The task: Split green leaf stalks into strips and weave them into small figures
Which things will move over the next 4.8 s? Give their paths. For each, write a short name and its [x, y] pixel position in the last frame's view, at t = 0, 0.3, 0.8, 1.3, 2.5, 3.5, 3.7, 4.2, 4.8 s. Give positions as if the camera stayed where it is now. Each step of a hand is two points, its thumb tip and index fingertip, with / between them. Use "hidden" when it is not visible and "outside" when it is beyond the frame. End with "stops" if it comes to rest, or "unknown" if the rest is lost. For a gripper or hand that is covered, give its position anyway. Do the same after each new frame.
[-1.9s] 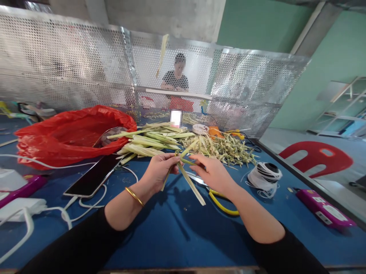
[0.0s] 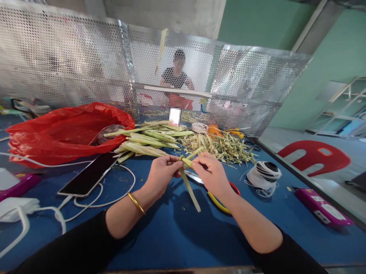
woven green leaf strips: [184, 161] [184, 161] [184, 162] [184, 163] [186, 164] [189, 165] [190, 167] [198, 188] [199, 187]
left hand: [186, 163]/[183, 163] [185, 163]/[183, 163] [186, 165]/[184, 164] [183, 166]/[183, 164] [188, 169]/[186, 167] [191, 169]/[189, 169] [189, 171]/[191, 170] [198, 191]/[200, 192] [205, 191]/[202, 197]
right hand: [194, 163]/[192, 171] [193, 164]/[190, 169] [195, 164]/[193, 171] [192, 166]/[190, 173] [190, 166]/[189, 168] [194, 163]/[193, 164] [194, 162]/[188, 162] [202, 155]/[203, 159] [202, 154]/[202, 160]

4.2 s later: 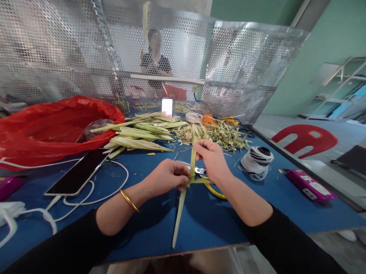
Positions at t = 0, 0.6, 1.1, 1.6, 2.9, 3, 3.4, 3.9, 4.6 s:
woven green leaf strips: [191, 178] [191, 177] [180, 161] [180, 162] [176, 155] [177, 154] [175, 156] [179, 151] [173, 152]
left hand: [191, 181]/[193, 182] [198, 180]/[195, 186] [186, 161]/[183, 168] [186, 162]/[181, 166] [180, 155]/[178, 155] [182, 156]/[178, 156] [181, 156]/[178, 154] [180, 155]/[178, 160] [179, 154]/[175, 160]
right hand: [193, 145]/[195, 149] [194, 144]/[194, 150] [187, 156]/[188, 161] [187, 150]/[187, 155] [175, 164]/[178, 174] [175, 164]/[178, 174] [175, 169]/[178, 178] [178, 162]/[181, 171] [173, 172]/[177, 181]

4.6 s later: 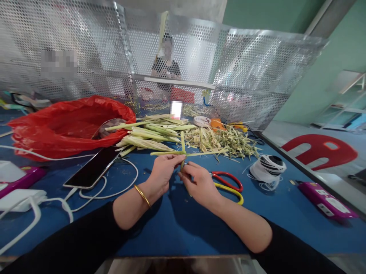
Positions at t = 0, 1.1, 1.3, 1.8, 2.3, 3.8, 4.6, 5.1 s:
woven green leaf strips: [184, 154] [184, 156] [185, 153] [188, 156] [188, 157] [192, 166] [198, 179] [187, 159]
left hand: [189, 156]/[185, 162] [188, 156]/[183, 162] [188, 154]/[185, 157] [194, 156]/[191, 157] [193, 156]/[185, 163] [197, 160]/[192, 173] [202, 183]/[197, 195] [187, 149]/[190, 165]
right hand: [182, 174]/[186, 182] [177, 178]/[178, 182] [194, 158]/[194, 156] [193, 161]/[195, 169] [191, 165]/[194, 174] [208, 145]/[210, 155] [194, 159]/[200, 164] [199, 148]/[197, 166]

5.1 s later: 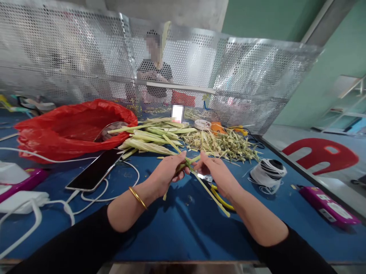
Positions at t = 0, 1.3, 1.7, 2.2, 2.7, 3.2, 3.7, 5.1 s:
woven green leaf strips: [188, 162] [186, 160] [196, 155] [202, 148] [203, 148] [203, 148] [200, 149] [185, 162]
left hand: [188, 152]/[191, 168] [190, 159]/[184, 167] [197, 156]/[193, 167] [170, 123]/[167, 120] [171, 129]/[168, 126] [167, 128]/[164, 131] [167, 126]/[169, 126] [187, 156]/[189, 165]
right hand: [201, 151]/[198, 169] [191, 169]/[195, 179] [195, 160]/[196, 166] [203, 154]/[204, 158] [204, 154]/[205, 158] [205, 153]/[205, 157] [202, 155]/[202, 159] [191, 162]/[193, 174]

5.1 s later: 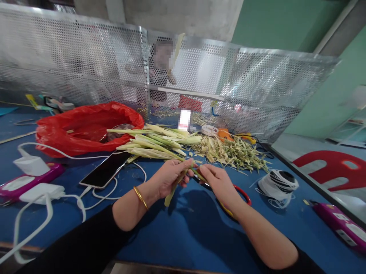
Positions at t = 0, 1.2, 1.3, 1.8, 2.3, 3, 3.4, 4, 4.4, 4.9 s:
woven green leaf strips: [192, 167] [199, 182] [203, 187] [203, 187] [193, 170] [192, 160] [191, 162] [207, 164] [197, 173] [195, 174]
left hand: [196, 161]/[197, 170] [209, 192]/[209, 201] [208, 194]/[211, 202] [213, 190]/[212, 201] [199, 166]/[198, 169] [196, 165]/[196, 160] [195, 164]/[194, 159] [185, 153]/[187, 156] [202, 171]/[200, 172] [199, 170]/[195, 178]
right hand: [199, 167]/[200, 179] [194, 176]/[197, 181] [197, 174]/[203, 179] [200, 168]/[201, 174] [198, 177]/[203, 189] [192, 177]/[199, 191] [191, 179]/[200, 192] [218, 155]/[215, 162] [206, 161]/[203, 168] [207, 160]/[204, 167]

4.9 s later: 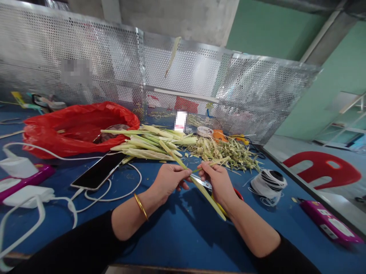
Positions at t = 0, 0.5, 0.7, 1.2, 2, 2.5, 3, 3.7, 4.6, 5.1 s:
woven green leaf strips: [190, 174] [199, 202] [195, 195] [190, 174] [188, 168] [194, 171] [183, 166] [192, 172] [189, 169] [189, 168]
left hand: [194, 171]/[191, 179] [208, 197]/[200, 210] [203, 185]/[199, 199] [193, 179]/[194, 176] [195, 171]/[195, 172] [197, 172]/[198, 170] [186, 166]/[184, 166] [196, 179]/[199, 181] [192, 172]/[187, 172] [191, 172]/[187, 171]
right hand: [202, 161]/[200, 168] [191, 176]/[194, 183] [198, 171]/[201, 174] [195, 175]/[193, 181] [184, 185]/[180, 186] [196, 170]/[197, 172] [197, 173]/[188, 170] [200, 170]/[200, 175] [201, 171]/[196, 170] [199, 170]/[202, 178]

